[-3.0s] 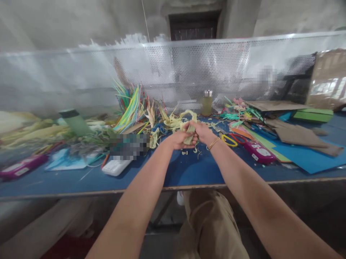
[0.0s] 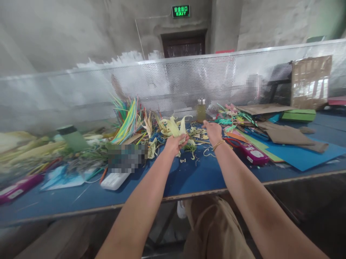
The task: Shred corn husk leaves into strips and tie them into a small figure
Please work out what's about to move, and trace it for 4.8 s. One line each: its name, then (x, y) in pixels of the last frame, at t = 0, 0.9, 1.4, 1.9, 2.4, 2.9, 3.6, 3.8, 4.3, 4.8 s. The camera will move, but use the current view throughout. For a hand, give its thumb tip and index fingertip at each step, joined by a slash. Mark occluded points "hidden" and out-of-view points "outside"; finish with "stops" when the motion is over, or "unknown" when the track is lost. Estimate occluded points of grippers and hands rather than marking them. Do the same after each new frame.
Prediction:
bunch of pale yellow corn husk leaves: (178, 129) (179, 128) (180, 130) (181, 130) (185, 131) (185, 131) (186, 129) (187, 130) stops

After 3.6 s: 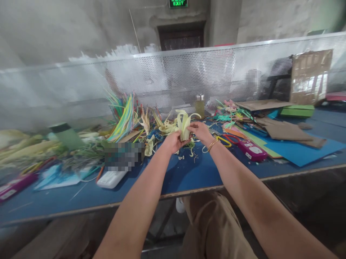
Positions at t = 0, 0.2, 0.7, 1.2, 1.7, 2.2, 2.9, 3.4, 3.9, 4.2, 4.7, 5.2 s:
bunch of pale yellow corn husk leaves: (184, 126) (185, 126) (185, 128) (187, 128) (187, 124) (184, 127) (187, 127) (186, 128) (181, 126) (179, 126) (175, 134) (173, 131)
left hand: (183, 132)/(186, 129) (184, 133)/(185, 129) (185, 132)/(182, 133) (185, 132)/(183, 134) (183, 133)/(179, 134) (183, 133)/(179, 134) (187, 132)/(183, 134) (188, 132)/(183, 135) (186, 132)/(181, 132) (185, 130)/(180, 131) (170, 122)/(170, 125) (154, 125)/(155, 126)
right hand: (186, 128)/(189, 129) (189, 126)/(191, 127) (184, 129)/(186, 131) (185, 129)/(186, 128) (190, 124)/(192, 126) (186, 129)/(191, 129) (188, 129)/(191, 130) (188, 132)/(189, 132) (182, 130)/(184, 130) (181, 136)/(185, 135) (182, 142)/(182, 140) (185, 135)/(189, 132)

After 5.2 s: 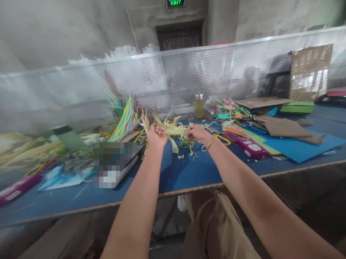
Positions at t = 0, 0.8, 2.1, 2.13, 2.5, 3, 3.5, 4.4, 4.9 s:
bunch of pale yellow corn husk leaves: (172, 130) (164, 125) (175, 123) (177, 123) (186, 131) (186, 142) (185, 140) stops
left hand: (154, 124)/(154, 126) (173, 125)/(174, 123) (183, 130)/(183, 130) (185, 132)/(184, 132) (191, 140)/(188, 141) (190, 135)/(192, 138) (190, 137)/(191, 138) (186, 130)/(186, 133) (180, 127)/(187, 131)
right hand: (184, 134)/(188, 131) (177, 131)/(179, 132) (182, 130)/(180, 131) (181, 130)/(180, 131) (184, 122)/(183, 128) (183, 123)/(182, 130) (192, 117)/(187, 122) (185, 129)/(185, 128) (184, 127)/(186, 127)

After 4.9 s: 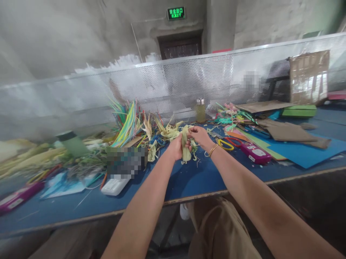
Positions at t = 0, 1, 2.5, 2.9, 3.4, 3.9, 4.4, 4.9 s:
left hand: (183, 132)/(190, 136) (187, 133)/(191, 136) (189, 135)/(189, 138) (190, 136)/(189, 140) (192, 140)/(194, 142) (192, 136)/(190, 137) (193, 140)/(193, 141) (194, 141)/(195, 143)

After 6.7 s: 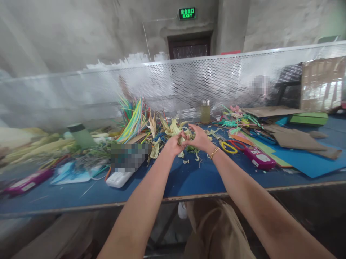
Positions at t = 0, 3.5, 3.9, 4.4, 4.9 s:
bunch of pale yellow corn husk leaves: (183, 135) (182, 131) (187, 135) (190, 143) (192, 140)
left hand: (182, 134)/(182, 131) (186, 135)/(187, 133) (192, 140)/(190, 141) (193, 138)/(198, 143) (194, 141)/(194, 145)

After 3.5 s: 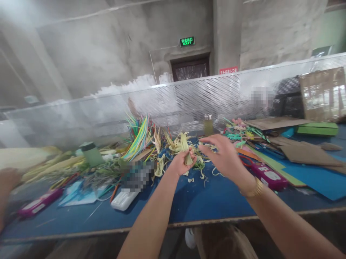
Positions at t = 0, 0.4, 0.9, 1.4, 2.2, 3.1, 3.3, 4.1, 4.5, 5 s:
bunch of pale yellow corn husk leaves: (185, 147) (191, 152) (194, 160) (196, 157) (196, 158) (189, 146) (184, 150) (176, 149) (178, 148) (180, 152)
left hand: (190, 151)/(190, 150) (195, 157)/(193, 158) (197, 155)/(202, 159) (198, 158)/(198, 162) (199, 161)/(200, 164) (198, 152)/(197, 148) (198, 151)/(197, 149) (186, 147)/(187, 149) (191, 150)/(191, 153) (178, 146)/(176, 142)

